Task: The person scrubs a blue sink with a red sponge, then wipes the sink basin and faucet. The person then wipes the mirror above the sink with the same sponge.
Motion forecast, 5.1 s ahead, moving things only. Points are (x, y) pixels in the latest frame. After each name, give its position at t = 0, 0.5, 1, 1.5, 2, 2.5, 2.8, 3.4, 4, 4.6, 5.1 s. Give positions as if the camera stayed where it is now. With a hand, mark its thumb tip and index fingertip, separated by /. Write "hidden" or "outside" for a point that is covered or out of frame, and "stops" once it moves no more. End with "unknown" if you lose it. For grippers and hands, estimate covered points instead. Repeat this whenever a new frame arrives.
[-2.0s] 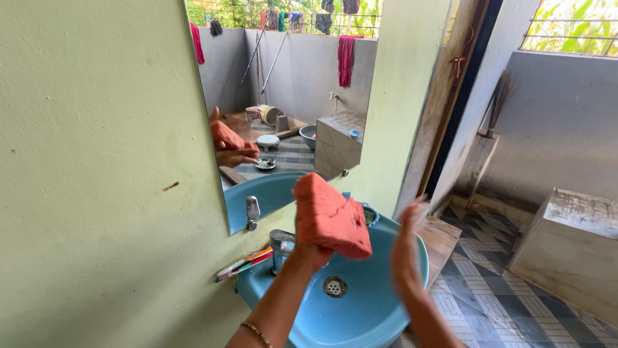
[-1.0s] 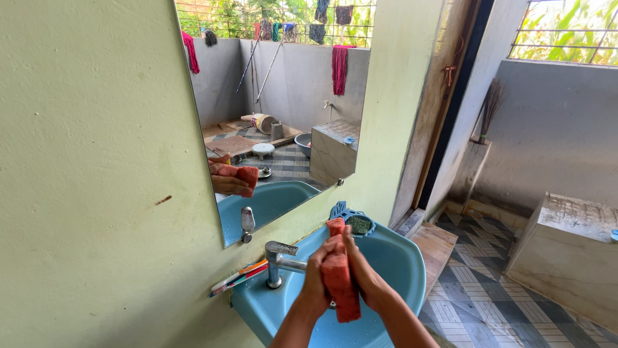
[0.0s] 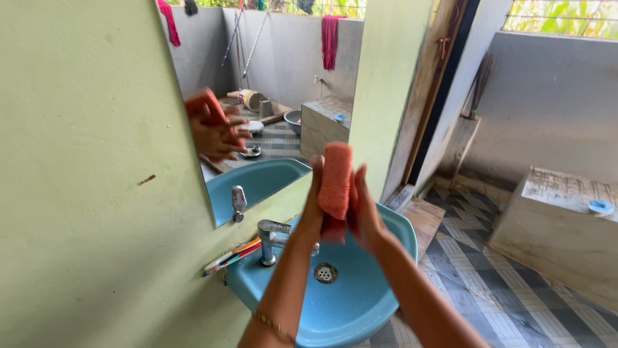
red sponge: (335, 189) (341, 199) (333, 199) (344, 195) (326, 213) (354, 233) (359, 231) (370, 227) (363, 226) (325, 180) (326, 185)
left hand: (310, 167)/(338, 173) (310, 160)/(344, 171) (320, 163)/(349, 184) (325, 166)/(358, 168) (314, 176)/(349, 189) (336, 223)/(359, 205) (348, 224)/(357, 201) (359, 223)/(337, 195) (351, 203)/(336, 177) (295, 162)/(288, 154) (299, 171)/(297, 165)
right hand: (365, 176)/(333, 173) (367, 157)/(347, 152) (350, 156)/(336, 139) (368, 169)/(334, 168) (328, 229)/(360, 156) (370, 235)/(397, 174) (384, 219)/(385, 200) (391, 219)/(401, 190) (379, 222)/(393, 188) (342, 225)/(379, 185) (336, 220)/(347, 191)

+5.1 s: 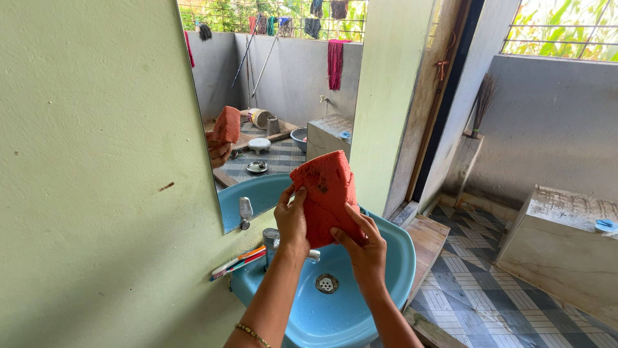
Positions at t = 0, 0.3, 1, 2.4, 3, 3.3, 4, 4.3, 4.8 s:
red sponge: (326, 199) (330, 203) (318, 207) (340, 227) (327, 202) (349, 202) (345, 210) stops
left hand: (302, 186)/(300, 181) (304, 183)/(301, 185) (310, 211)/(308, 193) (322, 210)/(323, 203) (314, 193)/(306, 193) (354, 222)/(342, 204) (310, 211)/(330, 185) (304, 211)/(333, 195) (324, 209)/(333, 205)
right hand: (335, 232)/(346, 205) (340, 233)/(350, 212) (339, 244)/(334, 227) (358, 209)/(360, 206) (371, 205)/(375, 198) (368, 199)/(347, 194) (366, 207)/(340, 201) (364, 211)/(335, 206) (366, 216)/(340, 206)

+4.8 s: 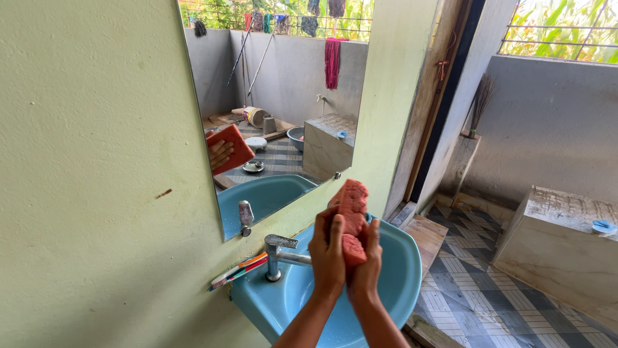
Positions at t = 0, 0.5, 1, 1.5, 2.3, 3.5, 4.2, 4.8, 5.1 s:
red sponge: (351, 220) (365, 220) (348, 226) (364, 225) (373, 226) (370, 237) (378, 226) (372, 219) (362, 223)
left hand: (335, 217)/(343, 212) (385, 233)/(349, 227) (341, 212)/(334, 223) (358, 223)/(357, 223) (337, 190)/(340, 198) (348, 211)/(353, 207) (349, 217)/(349, 189) (332, 196)/(338, 169) (346, 204)/(334, 171)
right hand: (379, 224)/(350, 213) (385, 237)/(370, 222) (405, 232)/(404, 224) (376, 241)/(382, 222) (382, 239)/(400, 214) (407, 226)/(393, 203) (388, 245)/(410, 220) (366, 258)/(378, 240) (345, 295)/(357, 248)

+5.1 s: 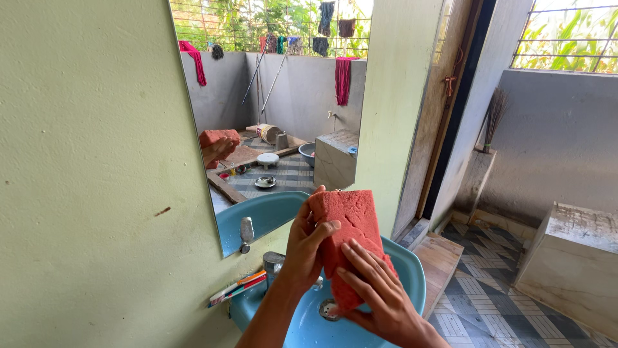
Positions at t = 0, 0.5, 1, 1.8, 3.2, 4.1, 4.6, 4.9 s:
red sponge: (350, 242) (345, 241) (341, 241) (338, 239) (336, 219) (363, 267) (351, 284) (349, 284)
left hand: (333, 223)/(324, 190) (322, 216)/(315, 178) (316, 214)/(310, 178) (331, 217)/(333, 228) (338, 236)/(322, 222) (351, 228)/(365, 227) (349, 243)/(353, 235) (343, 246)/(345, 236)
right hand: (333, 316)/(342, 267) (376, 225)/(385, 194) (372, 235)/(378, 205) (360, 242)/(372, 213) (397, 243)/(373, 246) (388, 249)/(366, 236) (367, 250)/(355, 239) (357, 258)/(348, 235)

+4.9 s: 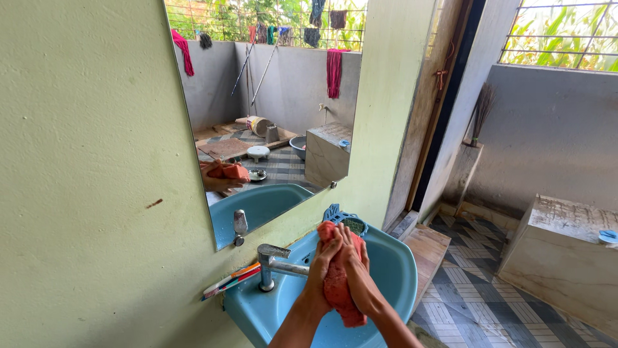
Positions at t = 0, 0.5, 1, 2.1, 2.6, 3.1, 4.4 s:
red sponge: (342, 275) (328, 258) (360, 267) (324, 249) (319, 255) (403, 276) (408, 260)
left hand: (336, 237)/(338, 227) (323, 246)/(319, 224) (371, 269)/(364, 225) (280, 237)/(327, 220) (277, 237)/(320, 217) (365, 263)/(371, 253) (343, 286)/(334, 265)
right hand: (350, 249)/(341, 227) (387, 253)/(380, 254) (389, 242)/(350, 234) (313, 268)/(338, 224) (340, 234)/(345, 214) (400, 267)/(416, 250) (389, 257)/(403, 238)

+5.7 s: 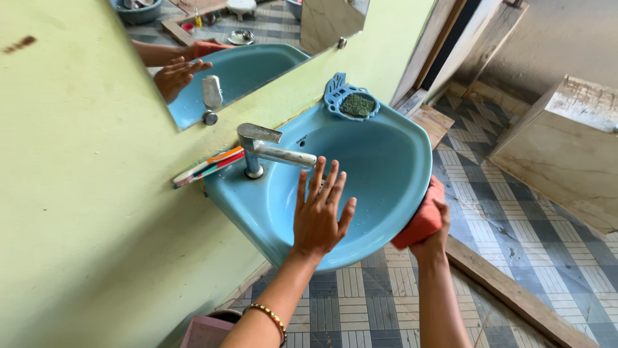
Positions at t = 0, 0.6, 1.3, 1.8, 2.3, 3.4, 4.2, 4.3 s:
red sponge: (421, 217) (423, 144) (423, 209) (428, 142) (451, 170) (438, 134) (399, 223) (356, 242)
left hand: (352, 197)/(341, 172) (344, 191)/(334, 164) (353, 200)/(340, 172) (352, 192)/(338, 165) (358, 189)/(345, 166) (367, 190)/(353, 165) (323, 229)/(320, 208) (294, 254)/(291, 233)
right hand: (436, 196)/(425, 175) (406, 138)/(420, 118) (421, 191)/(441, 174) (415, 131)/(426, 113) (445, 160)/(424, 148) (410, 133)/(419, 105) (368, 222)/(370, 196) (338, 240)/(337, 212)

